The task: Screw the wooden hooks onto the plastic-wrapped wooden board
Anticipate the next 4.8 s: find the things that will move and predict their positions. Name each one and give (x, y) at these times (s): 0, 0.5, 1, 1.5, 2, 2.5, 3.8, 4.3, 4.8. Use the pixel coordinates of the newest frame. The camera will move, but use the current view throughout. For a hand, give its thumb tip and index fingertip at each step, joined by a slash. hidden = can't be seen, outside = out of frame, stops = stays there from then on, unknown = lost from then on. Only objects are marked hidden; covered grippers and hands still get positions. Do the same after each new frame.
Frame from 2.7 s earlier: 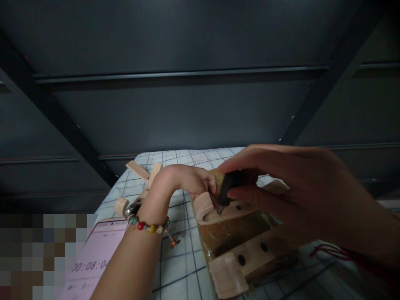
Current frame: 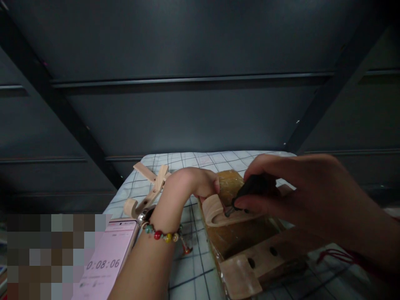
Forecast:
black-handled screwdriver: (242, 195) (237, 192) (238, 191) (247, 195) (237, 189) (246, 199) (236, 192) (244, 191) (243, 192)
right hand: (232, 200)/(245, 194) (244, 183)/(223, 184) (231, 189)/(240, 190) (237, 183)/(261, 182) (245, 177)/(231, 182) (230, 198)/(246, 199) (244, 179)/(222, 178) (232, 182)/(238, 180) (240, 185)/(239, 184)

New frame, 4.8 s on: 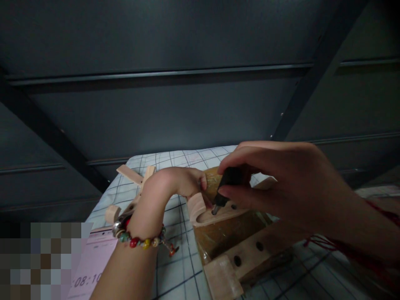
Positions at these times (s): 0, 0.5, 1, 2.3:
black-handled screwdriver: (224, 191) (221, 188) (226, 187) (241, 174)
right hand: (220, 183)/(220, 183) (219, 181)/(211, 170) (216, 186)/(227, 178) (239, 170)/(240, 173)

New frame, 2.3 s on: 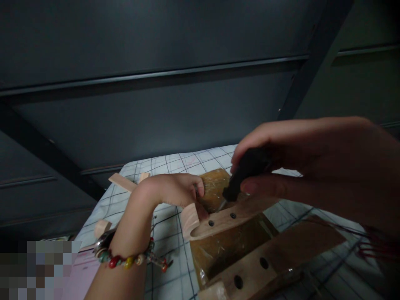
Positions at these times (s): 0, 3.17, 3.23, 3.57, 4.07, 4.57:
black-handled screwdriver: (236, 183) (219, 198) (220, 200) (221, 197) (218, 198) (221, 200)
left hand: (205, 221)/(201, 207) (205, 220)/(202, 210) (205, 220)/(201, 210) (205, 219)/(202, 203) (203, 218)/(204, 203) (199, 215)/(204, 201)
right hand: (234, 179)/(235, 181) (204, 192)/(202, 194) (208, 196)/(202, 195) (218, 180)/(227, 196) (206, 189)/(190, 175) (206, 189)/(230, 196)

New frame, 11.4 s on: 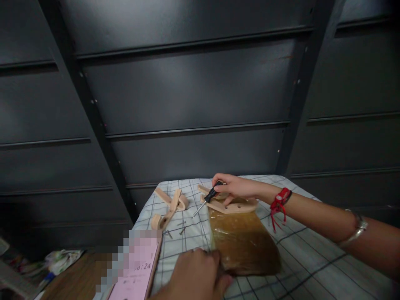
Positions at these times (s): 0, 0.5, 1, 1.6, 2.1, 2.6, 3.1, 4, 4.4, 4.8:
black-handled screwdriver: (209, 197) (216, 204) (214, 201) hidden hidden (201, 238) stops
plastic-wrapped wooden board with hooks: (241, 235) (240, 232) (242, 248) (243, 254) stops
curved wooden hook: (169, 214) (169, 214) (169, 214) (168, 215) (162, 196) (185, 197) (234, 211) (237, 234) (239, 233) (240, 236)
left hand: (223, 274)/(215, 270) (218, 273)/(222, 268) (207, 280)/(199, 283) (161, 222)/(160, 224) (161, 214)/(154, 213) (192, 212)/(186, 202) (212, 226)/(213, 210) (210, 238)/(217, 227) (215, 236)/(224, 225) (218, 237)/(224, 225)
right hand: (211, 189)/(208, 187) (218, 198)/(213, 194) (220, 193)/(218, 191) (193, 247)/(192, 253) (183, 251)/(178, 242) (197, 217)/(194, 218) (243, 207)/(248, 208) (265, 235)/(253, 220) (267, 236)/(255, 222) (266, 237)/(257, 225)

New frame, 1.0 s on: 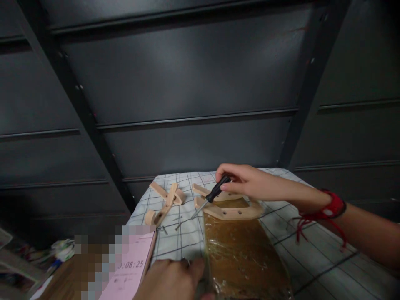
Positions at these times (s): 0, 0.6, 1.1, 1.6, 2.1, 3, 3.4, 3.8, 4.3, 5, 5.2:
black-handled screwdriver: (211, 197) hidden hidden (196, 236) stops
curved wooden hook: (164, 212) (164, 211) (154, 192) (178, 194) (233, 209) (236, 232) (237, 231) (239, 234) (239, 235) (242, 231) (241, 236)
left hand: (202, 281)/(193, 283) (156, 218)/(154, 219) (153, 212)/(146, 210) (183, 213)/(178, 200) (208, 226)/(209, 208) (206, 236)/(215, 225) (212, 235)/(222, 222) (214, 236)/(221, 223) (214, 238)/(220, 227) (218, 234)/(223, 217) (216, 239)/(219, 222)
right hand: (218, 189)/(216, 186) (188, 245)/(187, 251) (177, 249)/(172, 239) (191, 216)/(188, 216) (243, 205)/(249, 205) (266, 233)/(253, 217) (268, 234)/(255, 219) (267, 236)/(257, 222) (268, 236)/(257, 221) (272, 233)/(263, 221) (271, 237)/(262, 223)

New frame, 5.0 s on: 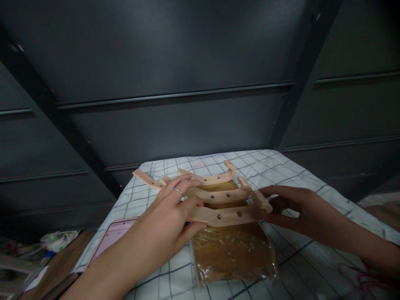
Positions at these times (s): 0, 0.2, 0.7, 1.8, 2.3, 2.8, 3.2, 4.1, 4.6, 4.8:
black-handled screwdriver: (182, 224) (182, 224) (182, 224) (182, 224) (182, 224) (182, 224) (182, 224) (171, 230) (164, 226) (146, 208)
curved wooden hook: (229, 216) (228, 220) (228, 220) (226, 224) stops
left hand: (203, 221)/(209, 203) (201, 226)/(206, 208) (202, 225)/(209, 202) (150, 213)/(153, 203) (158, 217)/(158, 209) (160, 212)/(160, 204) unknown
right hand: (259, 215)/(250, 204) (258, 219)/(249, 205) (257, 218)/(248, 203) (163, 186)/(163, 179) (159, 201)/(158, 194) (164, 218)/(162, 214) (168, 225)/(166, 219) (171, 235)/(167, 230) (167, 234)/(162, 228) (158, 215)/(155, 208)

